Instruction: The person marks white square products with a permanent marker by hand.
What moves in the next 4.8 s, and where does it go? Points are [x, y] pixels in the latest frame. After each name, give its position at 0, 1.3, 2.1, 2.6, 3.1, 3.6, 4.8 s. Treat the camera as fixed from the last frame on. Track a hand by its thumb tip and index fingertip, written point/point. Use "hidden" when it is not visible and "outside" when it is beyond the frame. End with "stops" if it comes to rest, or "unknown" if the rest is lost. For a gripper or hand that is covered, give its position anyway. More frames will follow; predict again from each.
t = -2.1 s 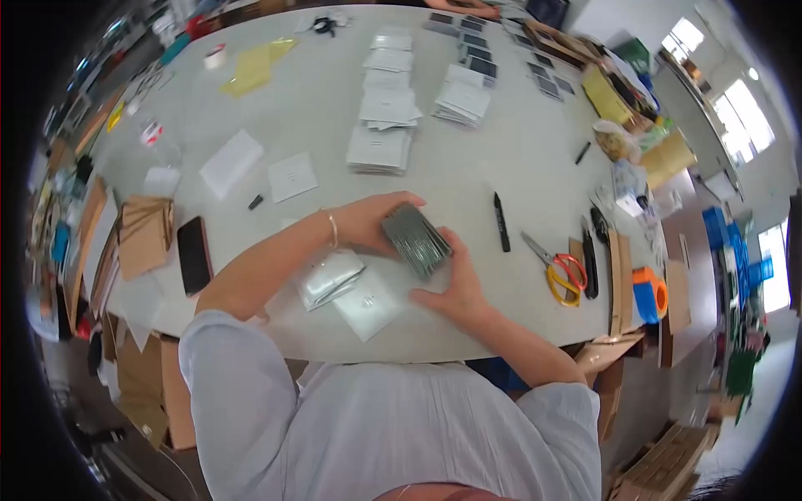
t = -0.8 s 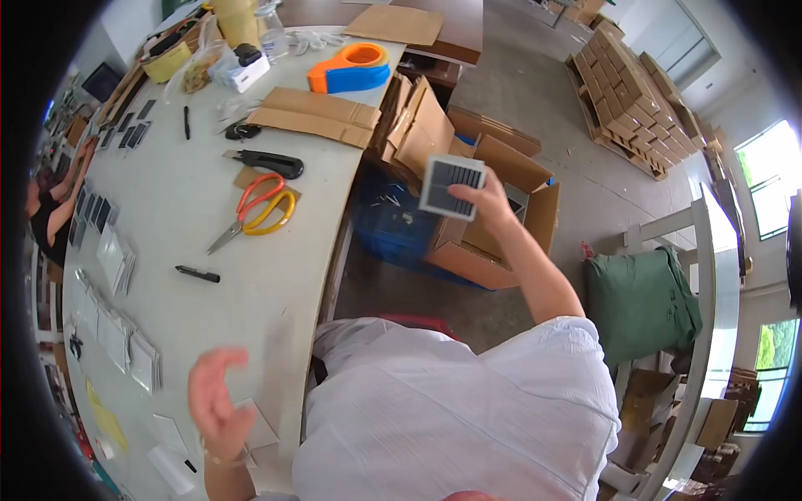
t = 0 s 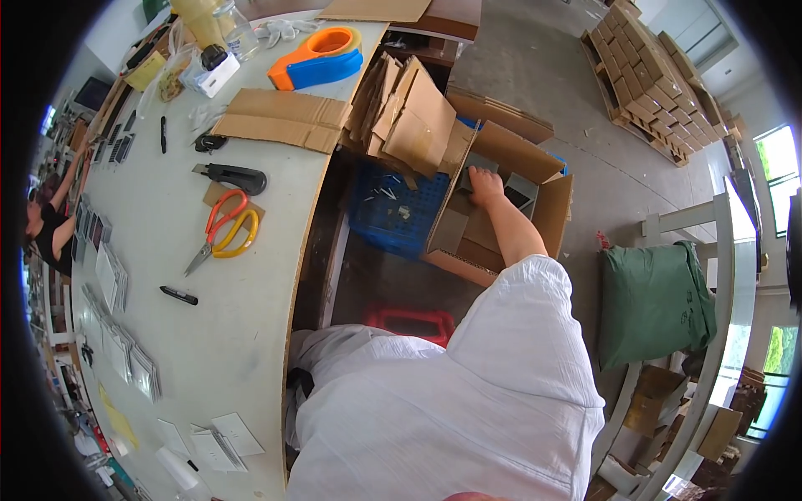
black permanent marker: [179, 296] [179, 296] [179, 296] [179, 296] [181, 274] [150, 319] [165, 364]
loose pile of white square panels: [215, 448] [215, 448] [215, 448] [211, 454] [201, 467] [197, 472] [197, 472]
white square panel: [239, 435] [239, 435] [239, 435] [238, 430] [212, 441] [202, 452] [202, 452]
stack of white square panels: [145, 374] [145, 374] [145, 374] [145, 374] [145, 374] [150, 367] [176, 405]
white square panel: hidden hidden hidden hidden hidden [150, 361] [187, 383]
left hand: outside outside outside [262, 428]/[219, 418] [237, 441]/[215, 439] [145, 374]/[150, 383] [221, 390]/[176, 377]
right hand: [472, 195]/[474, 176] [473, 190]/[489, 164] [538, 157]/[543, 156] [243, 190]/[226, 180] [192, 275]/[178, 275] [147, 333]/[143, 320] [159, 374]/[162, 369]

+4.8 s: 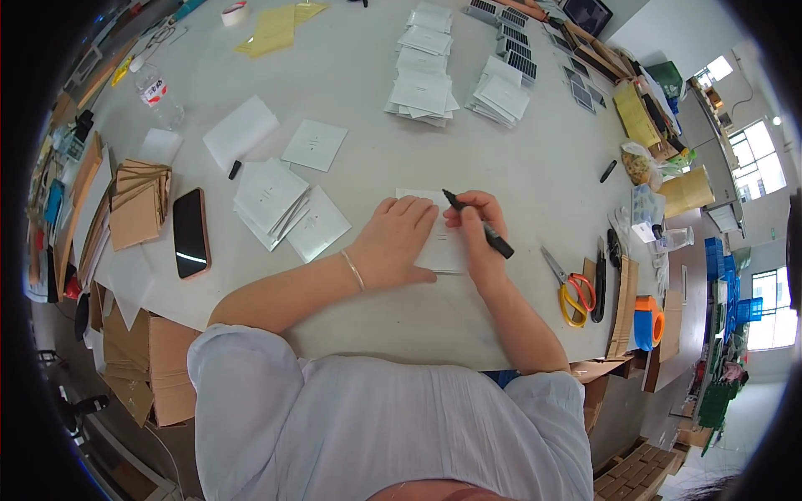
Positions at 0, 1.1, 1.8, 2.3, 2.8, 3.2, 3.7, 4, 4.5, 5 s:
black permanent marker: [479, 224] [488, 236] [486, 242] [484, 242] [508, 227] [511, 226] [481, 234] [475, 234] [483, 245] [479, 245]
stack of white square panels: [432, 233] [414, 221] stops
white square panel: [435, 232] [436, 231] [436, 231] [436, 231] [435, 234] [418, 203] [366, 176] stops
left hand: [428, 276]/[436, 211] [433, 275]/[430, 204] [436, 272]/[428, 204] [436, 272]/[430, 204] [429, 270]/[437, 212] [410, 244]/[415, 187] [423, 266]/[429, 209] [422, 273]/[431, 218] stops
right hand: [464, 207]/[463, 207] [459, 212]/[467, 230] [455, 218]/[466, 237] [456, 219]/[465, 237] [493, 198]/[490, 215] [495, 198]/[493, 214] [450, 211]/[460, 227] [447, 211]/[457, 227] [452, 223]/[461, 240] [452, 224]/[461, 239]

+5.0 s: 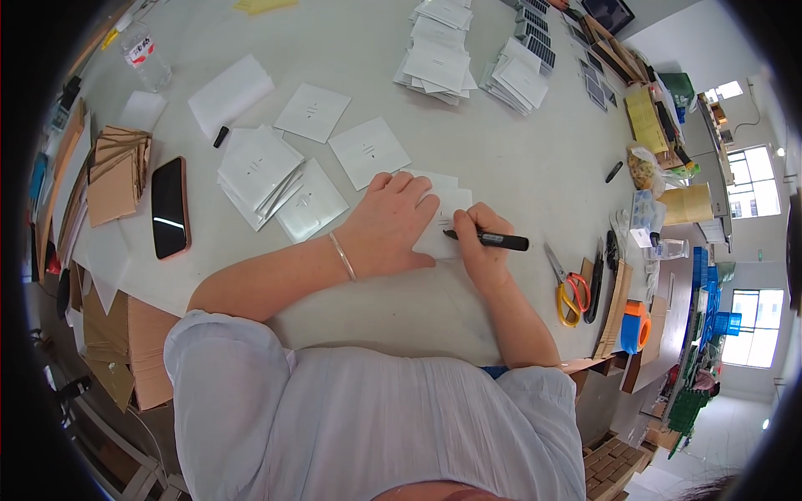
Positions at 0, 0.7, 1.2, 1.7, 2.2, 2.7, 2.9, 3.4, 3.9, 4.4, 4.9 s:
black permanent marker: [486, 238] [490, 224] [488, 229] [484, 240] [512, 234] [485, 226] [482, 224] [484, 238] [491, 232] [509, 223] [511, 214]
white square panel: [439, 223] [372, 151] [365, 152] [365, 152] [365, 152] hidden hidden hidden hidden hidden hidden
white square panel: hidden [437, 223] [437, 223] [437, 223] [437, 220] [373, 155] [364, 154] [364, 154] [364, 154] hidden hidden
white square panel: hidden hidden hidden hidden hidden [436, 221] [436, 221] [436, 221] [436, 221] [390, 164] [361, 151]
left hand: [423, 259]/[434, 205] [374, 198]/[374, 150] [420, 262]/[431, 206] [419, 261]/[430, 208] [417, 251]/[427, 201] [383, 205]/[386, 158] [418, 255]/[429, 202] [419, 259]/[431, 207] unknown
right hand: [459, 213]/[467, 229] [461, 197]/[466, 215] [457, 203]/[465, 218] [453, 216]/[464, 231] [486, 205]/[487, 224] [456, 199]/[463, 216] [453, 198]/[461, 213] [454, 213]/[463, 229] [462, 211]/[467, 227] [491, 200]/[494, 205] [492, 193]/[494, 190]

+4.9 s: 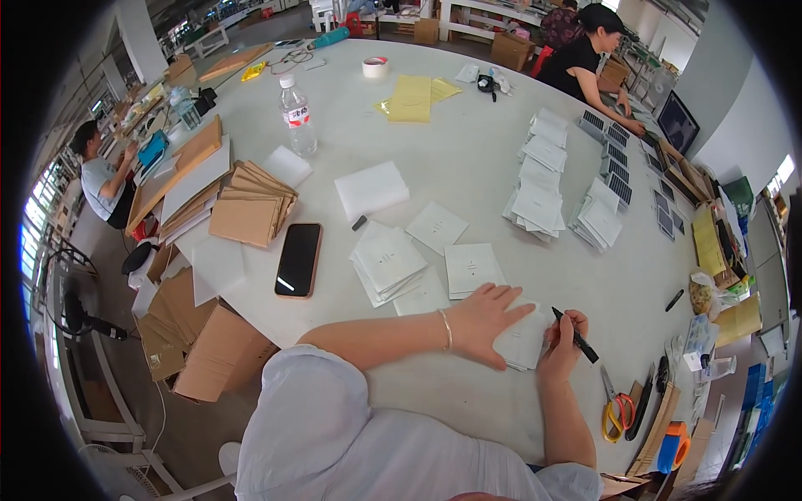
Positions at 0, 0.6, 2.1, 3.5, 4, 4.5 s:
black permanent marker: [575, 336] [583, 335] [560, 333] [552, 347] [572, 343] [554, 336]
white square panel: [521, 337] [521, 337] [521, 337] [521, 337] [509, 310] [476, 272]
left hand: [499, 357]/[526, 303] [502, 360]/[529, 310] [506, 353]/[517, 301] [505, 356]/[519, 309] [495, 331]/[504, 292] [499, 346]/[510, 308]
right hand: [563, 317]/[565, 315] [577, 315]/[578, 313] [542, 312]/[542, 322] [532, 326]/[535, 340] [561, 318]/[555, 331] [535, 315]/[538, 327]

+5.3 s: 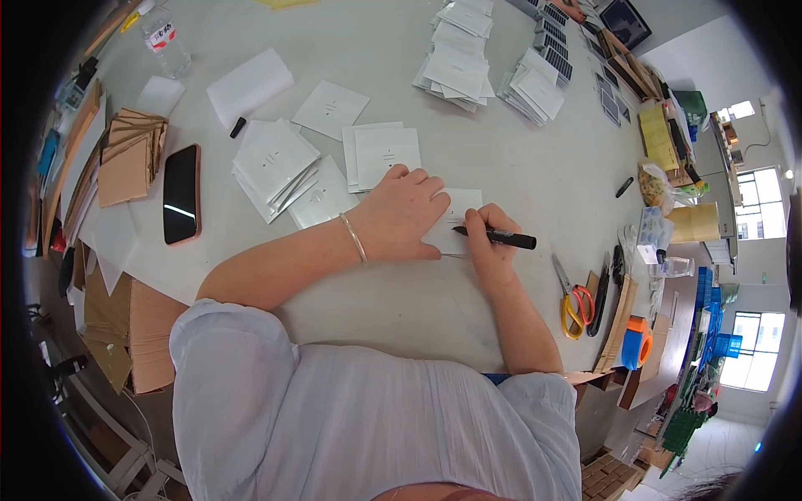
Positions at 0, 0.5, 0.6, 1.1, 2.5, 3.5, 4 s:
black permanent marker: [495, 235] [509, 226] [502, 226] [492, 225] [509, 223] [487, 239] [511, 237]
white square panel: [451, 220] [407, 165] [393, 157] [385, 156] hidden hidden hidden
white square panel: hidden [451, 222] [451, 222] [451, 222] [403, 170] [334, 132] [334, 132]
left hand: [429, 254]/[436, 207] [389, 197]/[395, 150] [374, 189]/[377, 144] [430, 252]/[436, 206] [378, 202]/[387, 158] [427, 251]/[434, 205] [429, 250]/[437, 206]
right hand: [466, 213]/[475, 230] [491, 199]/[488, 215] [480, 200]/[481, 216] [467, 200]/[474, 215] [491, 197]/[488, 212] [459, 217]/[469, 232] [490, 213]/[491, 229]

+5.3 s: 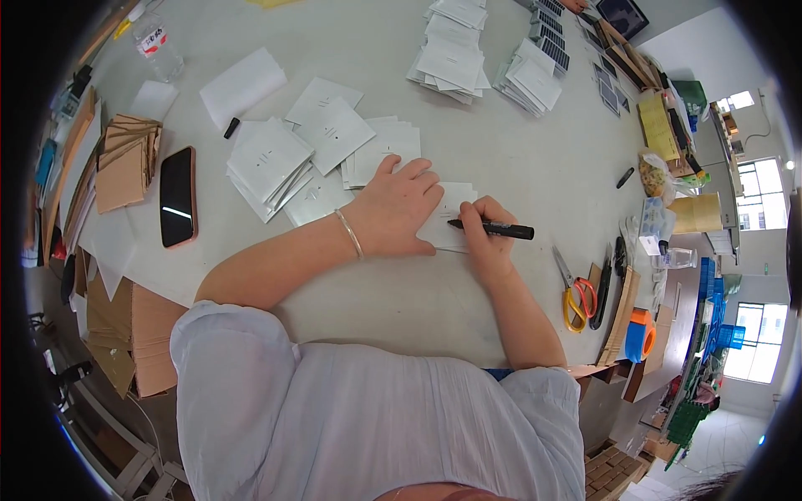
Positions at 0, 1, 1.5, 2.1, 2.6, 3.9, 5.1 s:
black permanent marker: [491, 228] [541, 224] [544, 214] [534, 214] [528, 209] [540, 208] [496, 214]
white square panel: [444, 218] [459, 220] [439, 163] [397, 147] [370, 113] [375, 122] [375, 122]
left hand: [424, 249]/[435, 194] [436, 249]/[448, 202] [427, 197]/[427, 146] [386, 194]/[410, 165] [395, 167]/[403, 134] [426, 236]/[458, 183] [440, 243]/[443, 194]
right hand: [462, 206]/[470, 221] [533, 198]/[527, 212] [548, 191]/[533, 202] [537, 191]/[525, 202] [524, 184]/[515, 196] [543, 181]/[528, 195] [470, 192]/[476, 206]

